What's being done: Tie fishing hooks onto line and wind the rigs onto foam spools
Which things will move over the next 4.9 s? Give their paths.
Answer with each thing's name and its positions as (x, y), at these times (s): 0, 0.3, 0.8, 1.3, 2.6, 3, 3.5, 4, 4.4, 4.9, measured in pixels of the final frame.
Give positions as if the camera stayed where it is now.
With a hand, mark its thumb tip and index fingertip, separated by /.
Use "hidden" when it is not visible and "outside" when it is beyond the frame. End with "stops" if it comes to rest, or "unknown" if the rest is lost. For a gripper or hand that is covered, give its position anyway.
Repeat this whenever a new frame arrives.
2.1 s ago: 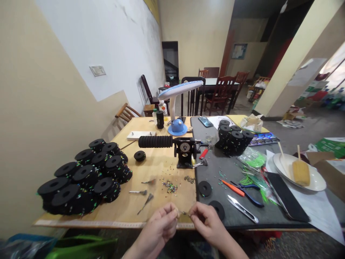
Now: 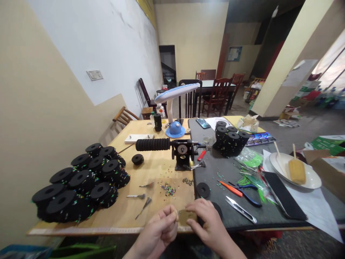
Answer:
right hand: (188, 220)/(186, 213) (185, 216)/(183, 219) (185, 216)/(183, 218) (190, 218)/(188, 220) (183, 215)/(180, 215) (184, 214)/(182, 217) (189, 216)/(188, 219) (183, 216)/(181, 215) stops

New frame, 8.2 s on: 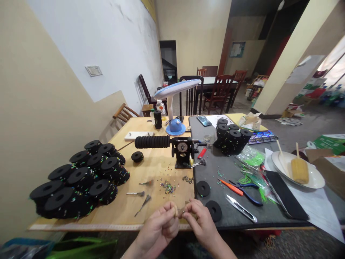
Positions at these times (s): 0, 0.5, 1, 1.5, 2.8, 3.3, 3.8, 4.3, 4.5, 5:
fishing line rig with small beads: (180, 214) (181, 212) (181, 213) (180, 214) (179, 214) (179, 214) (176, 220) (156, 223) (150, 225) (149, 221)
left hand: (175, 209)/(172, 215) (180, 212)/(176, 220) (179, 212)/(174, 220) (178, 212)/(173, 221) (178, 210)/(173, 216) (175, 209)/(170, 217) (155, 220)/(155, 228) (151, 222)/(153, 229) (140, 223)/(142, 230) (141, 222)/(140, 223)
right hand: (184, 211)/(184, 219) (185, 217)/(181, 213) (185, 216)/(183, 219) (186, 216)/(184, 220) (183, 214)/(183, 220) (186, 212)/(187, 219) (187, 212)/(184, 217) (161, 223)/(158, 228) (160, 224)/(158, 231) (159, 217)/(160, 221)

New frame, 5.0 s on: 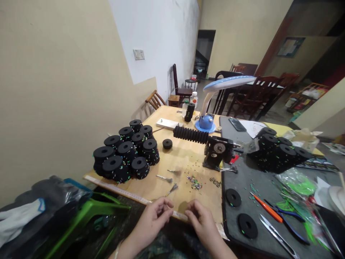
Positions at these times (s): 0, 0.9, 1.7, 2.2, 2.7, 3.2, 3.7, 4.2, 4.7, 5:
fishing line rig with small beads: (180, 212) (189, 215) (171, 212) (174, 216) (173, 215) (175, 215) (172, 212) (176, 215) (190, 221) (195, 221)
left hand: (175, 210)/(172, 210) (189, 215)/(186, 222) (160, 206)/(160, 213) (170, 236)/(175, 231) (169, 236)/(174, 233) (172, 238)/(177, 238) (167, 232)/(172, 228) (168, 232)/(176, 217) stops
right hand: (187, 210)/(188, 215) (188, 213)/(191, 214) (185, 218)/(184, 226) (178, 217)/(179, 226) (179, 213)/(178, 222) (178, 213)/(178, 222) (177, 213)/(179, 222) (184, 215)/(184, 223) (202, 224)/(198, 230) (208, 227)/(203, 229)

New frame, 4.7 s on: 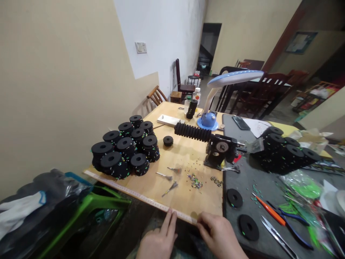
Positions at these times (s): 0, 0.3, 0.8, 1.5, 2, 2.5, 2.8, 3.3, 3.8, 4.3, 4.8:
black foam spool: (249, 227) (249, 227) (249, 227) (249, 227) (249, 231) (233, 215) (220, 198) (205, 185) (209, 212) (207, 200) (206, 200)
fishing line rig with small beads: (190, 221) (194, 221) (199, 223) (214, 214) (214, 223) (222, 241) (212, 232) (211, 199) (219, 203) (217, 203) hidden
left hand: (166, 232)/(174, 215) (167, 231)/(174, 215) (168, 231)/(176, 216) (172, 215)/(174, 202) (196, 226)/(200, 218) (229, 230)/(238, 198) (214, 207)/(219, 180) (205, 196)/(209, 176) (201, 220)/(209, 198) (214, 206)/(208, 199) (204, 200)/(200, 192)
right hand: (202, 224)/(198, 229) (208, 227)/(203, 229) (212, 228)/(207, 233) (220, 212)/(213, 208) (249, 230)/(252, 225) (240, 210)/(228, 197) (227, 190)/(213, 181) (217, 204)/(215, 213) (223, 203)/(212, 200) (213, 202)/(212, 202) (206, 209)/(203, 202)

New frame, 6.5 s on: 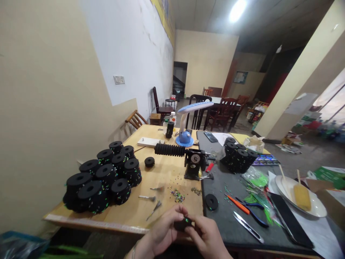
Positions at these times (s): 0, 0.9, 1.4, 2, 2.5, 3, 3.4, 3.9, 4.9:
black foam spool: (183, 224) (185, 228) (189, 233) (190, 229) (190, 234) (191, 237) (190, 237) (190, 236) (174, 231)
fishing line rig with small beads: (187, 221) (192, 225) (192, 226) (192, 228) (192, 231) (192, 233) (191, 234) (191, 236) (175, 231)
left hand: (184, 218)/(185, 215) (186, 223)/(186, 215) (191, 226)/(188, 211) (190, 232)/(189, 209) (187, 238)/(191, 217) (191, 234)/(191, 217) (194, 232)/(190, 218) (189, 232)/(186, 220) (172, 230)/(170, 224)
right hand: (187, 227)/(184, 222) (195, 223)/(197, 234) (194, 222)/(192, 227) (197, 222)/(196, 230) (194, 223)/(194, 230) (195, 223)/(195, 232) (192, 225)/(191, 233) (194, 220)/(192, 229) (189, 207)/(185, 207)

